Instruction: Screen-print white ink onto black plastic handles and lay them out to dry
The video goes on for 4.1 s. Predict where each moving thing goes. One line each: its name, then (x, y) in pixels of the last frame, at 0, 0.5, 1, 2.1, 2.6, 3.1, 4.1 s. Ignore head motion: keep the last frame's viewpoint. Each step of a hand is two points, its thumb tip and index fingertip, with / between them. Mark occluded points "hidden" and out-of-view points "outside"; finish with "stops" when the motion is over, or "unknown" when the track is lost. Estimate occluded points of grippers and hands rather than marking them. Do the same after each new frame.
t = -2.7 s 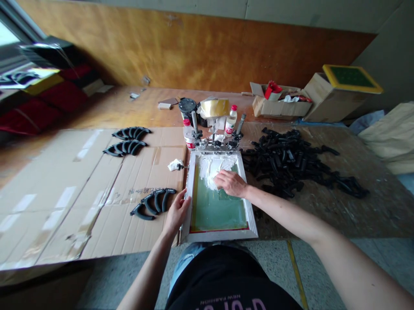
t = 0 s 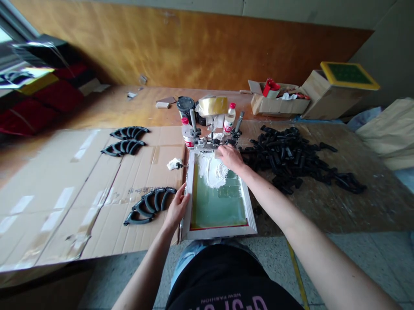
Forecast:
hinged screen-printing frame: (219, 193) (219, 192) (221, 192) (244, 141) stops
small ink squeegee: (219, 152) (216, 174) (219, 145) (219, 135) stops
nested bunch of black handles: (150, 205) (150, 205) (150, 205) (114, 216) (108, 215) (92, 208) (83, 201)
left hand: (191, 194)/(186, 186) (190, 193)/(186, 187) (178, 180)/(184, 177) (127, 229)/(146, 233) (131, 228)/(142, 234) unknown
right hand: (220, 157)/(218, 151) (220, 177)/(218, 179) (225, 145)/(222, 132) (154, 211)/(155, 206) (154, 206)/(158, 203) (146, 210)/(148, 207) (146, 213)/(144, 203)

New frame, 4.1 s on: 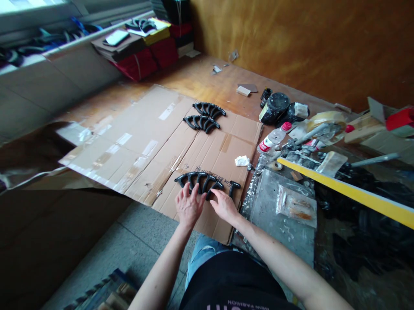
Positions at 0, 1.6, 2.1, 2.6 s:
hinged screen-printing frame: (343, 185) (343, 185) (343, 185) (284, 214)
nested bunch of black handles: (199, 183) (238, 160) stops
black plastic handle: hidden (351, 249) (289, 200) hidden
left hand: (204, 194)/(198, 183) (221, 195)/(204, 188) (286, 185)/(274, 172) (304, 202)/(290, 197)
right hand: (212, 200)/(210, 189) (349, 245)/(338, 232) (299, 212)/(293, 201) unknown

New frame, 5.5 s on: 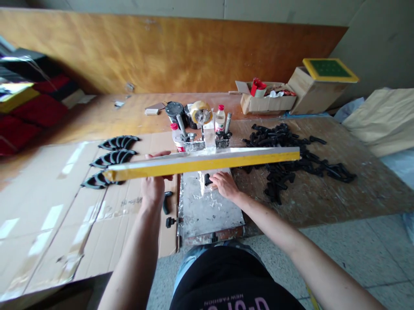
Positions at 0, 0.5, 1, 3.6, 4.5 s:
hinged screen-printing frame: (207, 161) (214, 194) stops
small ink squeegee: (210, 139) (211, 153) (213, 180) (210, 146) (210, 187)
black plastic handle: (210, 180) hidden hidden hidden (164, 199)
left hand: (150, 156)/(170, 160) (184, 200)/(179, 192) (183, 199)/(181, 194) (172, 187)/(179, 184) (183, 198)/(179, 190)
right hand: (213, 185)/(209, 183) (217, 156)/(216, 145) (213, 182)/(214, 184) (239, 161)/(236, 157) (214, 185)/(210, 187)

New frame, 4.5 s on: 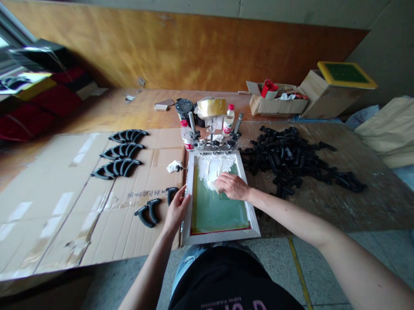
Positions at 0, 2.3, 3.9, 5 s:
hinged screen-printing frame: (220, 194) (219, 193) (223, 147) (239, 145)
small ink squeegee: (217, 186) (215, 137) stops
black plastic handle: hidden hidden (221, 179) (169, 198)
left hand: (190, 195)/(185, 187) (177, 179)/(184, 179) (169, 154)/(179, 152) unknown
right hand: (220, 184)/(217, 186) (245, 167)/(246, 168) (237, 165)/(236, 161) (156, 211)/(165, 208)

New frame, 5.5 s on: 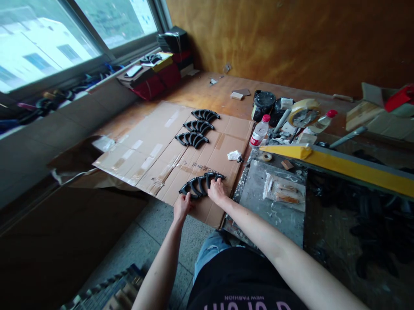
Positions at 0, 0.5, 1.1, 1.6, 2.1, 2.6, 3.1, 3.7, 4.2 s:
hinged screen-printing frame: (333, 165) (333, 165) (333, 165) (333, 165) (333, 165) (291, 164) (281, 185) (270, 205) (278, 210)
small ink squeegee: (306, 139) (306, 139) (306, 139) (306, 139) (306, 139) (306, 139) (306, 139) (293, 187) (302, 158)
nested bunch of black handles: (200, 185) (199, 183) (191, 171) (189, 163) (187, 156) stops
black plastic handle: hidden hidden hidden hidden (376, 255) (290, 191) hidden hidden hidden
left hand: (189, 192)/(191, 199) (210, 193)/(203, 186) (200, 180)/(193, 173) unknown
right hand: (209, 190)/(212, 185) (212, 190)/(211, 185) (230, 191)/(225, 187) (367, 237)/(354, 229) (355, 253)/(358, 251) (286, 195)/(281, 191) (319, 176)/(327, 162) (295, 194)/(293, 197) (309, 165)/(313, 148)

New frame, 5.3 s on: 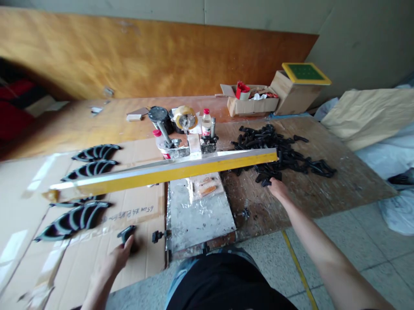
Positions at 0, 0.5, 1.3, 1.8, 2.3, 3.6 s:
hinged screen-printing frame: (184, 171) (194, 163) (206, 201) (206, 202) (205, 189) (200, 160)
small ink squeegee: (194, 144) (194, 144) (193, 171) (194, 193) (189, 148) (189, 148)
black plastic handle: (128, 235) (123, 238) (109, 246) stops
black plastic handle: (267, 181) (198, 187) hidden hidden hidden (127, 240)
black plastic handle: hidden (259, 184) (259, 184) (259, 184) hidden (205, 184)
left hand: (133, 230)/(130, 237) (125, 166)/(144, 166) (170, 211)/(167, 202) (169, 211)/(167, 203) (137, 189)/(152, 183) (121, 201)/(131, 208)
right hand: (268, 185)/(269, 182) (201, 190)/(197, 188) (196, 175)/(195, 173) (201, 191)/(197, 192) (219, 147)/(218, 145) (210, 186)/(207, 183)

